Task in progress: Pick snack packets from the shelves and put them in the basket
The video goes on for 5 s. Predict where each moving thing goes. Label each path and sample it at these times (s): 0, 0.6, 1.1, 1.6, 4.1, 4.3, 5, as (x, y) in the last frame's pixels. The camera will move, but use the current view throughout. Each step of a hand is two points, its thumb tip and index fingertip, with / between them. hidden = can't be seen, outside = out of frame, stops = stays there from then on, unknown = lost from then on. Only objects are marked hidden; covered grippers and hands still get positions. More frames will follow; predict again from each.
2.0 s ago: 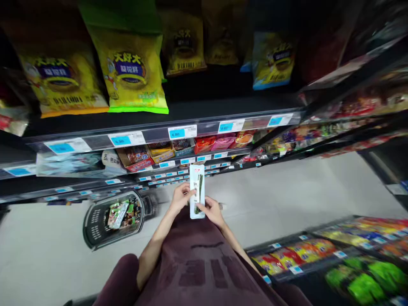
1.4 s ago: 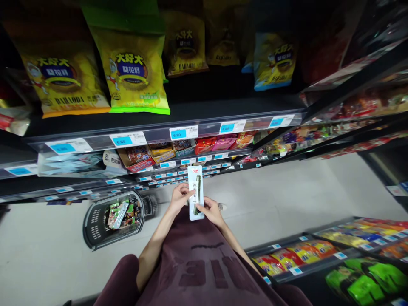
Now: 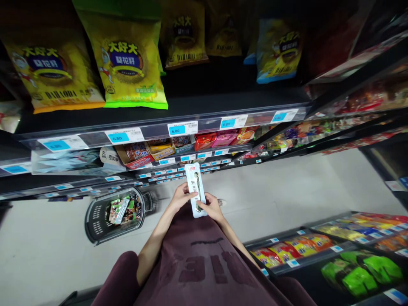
pale blue slim snack packet: (196, 190) (197, 193) (198, 194) (198, 194) (171, 198) (171, 198) hidden
left hand: (198, 194)/(195, 187) (199, 197)/(196, 192) (201, 198)/(198, 193) (200, 181)/(198, 177) (171, 181)/(175, 178) (170, 181)/(175, 178) unknown
right hand: (198, 201)/(198, 198) (197, 205)/(196, 197) (198, 207)/(198, 199) (197, 207)/(198, 200) (191, 216)/(188, 208) (191, 216)/(188, 208) (195, 208)/(190, 204)

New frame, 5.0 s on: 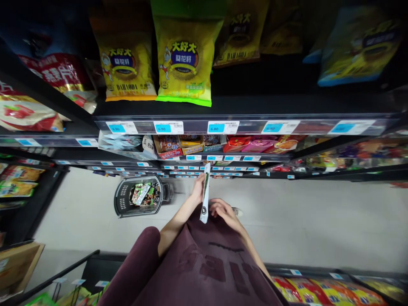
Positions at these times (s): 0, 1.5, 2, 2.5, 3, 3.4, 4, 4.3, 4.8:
pale blue slim snack packet: hidden (200, 208) (103, 172) (84, 162) (88, 151) (85, 142) (81, 130) (98, 133) (103, 143)
right hand: (216, 207)/(211, 202) (212, 208)/(211, 205) (215, 209)/(213, 207) (218, 210)/(215, 208) (217, 210)/(215, 208) (217, 210)/(215, 208) (216, 209)/(213, 207) (216, 209)/(213, 207) (169, 200)/(156, 194)

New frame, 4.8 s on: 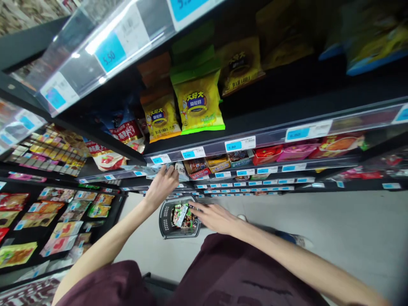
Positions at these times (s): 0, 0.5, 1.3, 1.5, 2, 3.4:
pale blue slim snack packet: (152, 172) (152, 169) (155, 171) (157, 171) (159, 167) hidden
left hand: (174, 177)/(176, 178) (172, 179)/(173, 182) (173, 178)/(173, 180) (173, 180)/(173, 179) (173, 175)/(179, 168) (168, 178)/(170, 175)
right hand: (204, 217)/(192, 211) (182, 197)/(173, 191) (188, 198)/(182, 196) (193, 202)/(187, 197) (191, 208)/(187, 204) (217, 226)/(211, 221)

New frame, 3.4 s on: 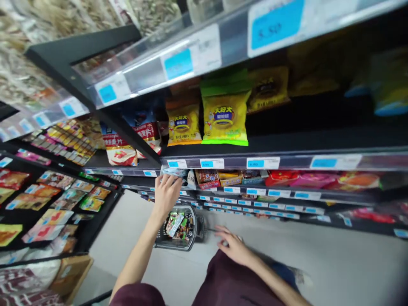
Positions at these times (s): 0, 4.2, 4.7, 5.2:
left hand: (181, 183)/(183, 180) (149, 265)/(152, 265) (167, 267)/(167, 268) (191, 261)/(194, 263)

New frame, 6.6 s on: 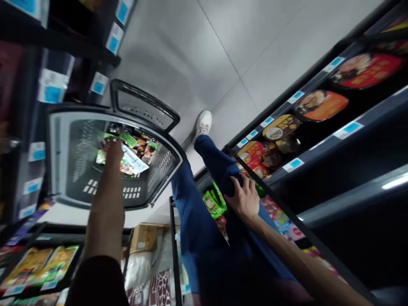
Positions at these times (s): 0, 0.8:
left hand: (122, 149)/(121, 144) (127, 160)/(124, 160)

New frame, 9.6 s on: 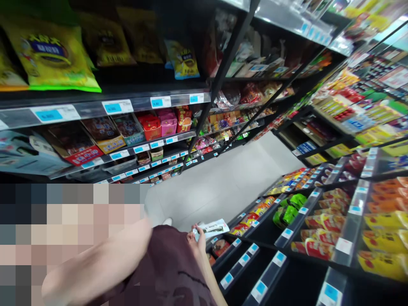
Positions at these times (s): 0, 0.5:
pale blue slim snack packet: (211, 229) (227, 219)

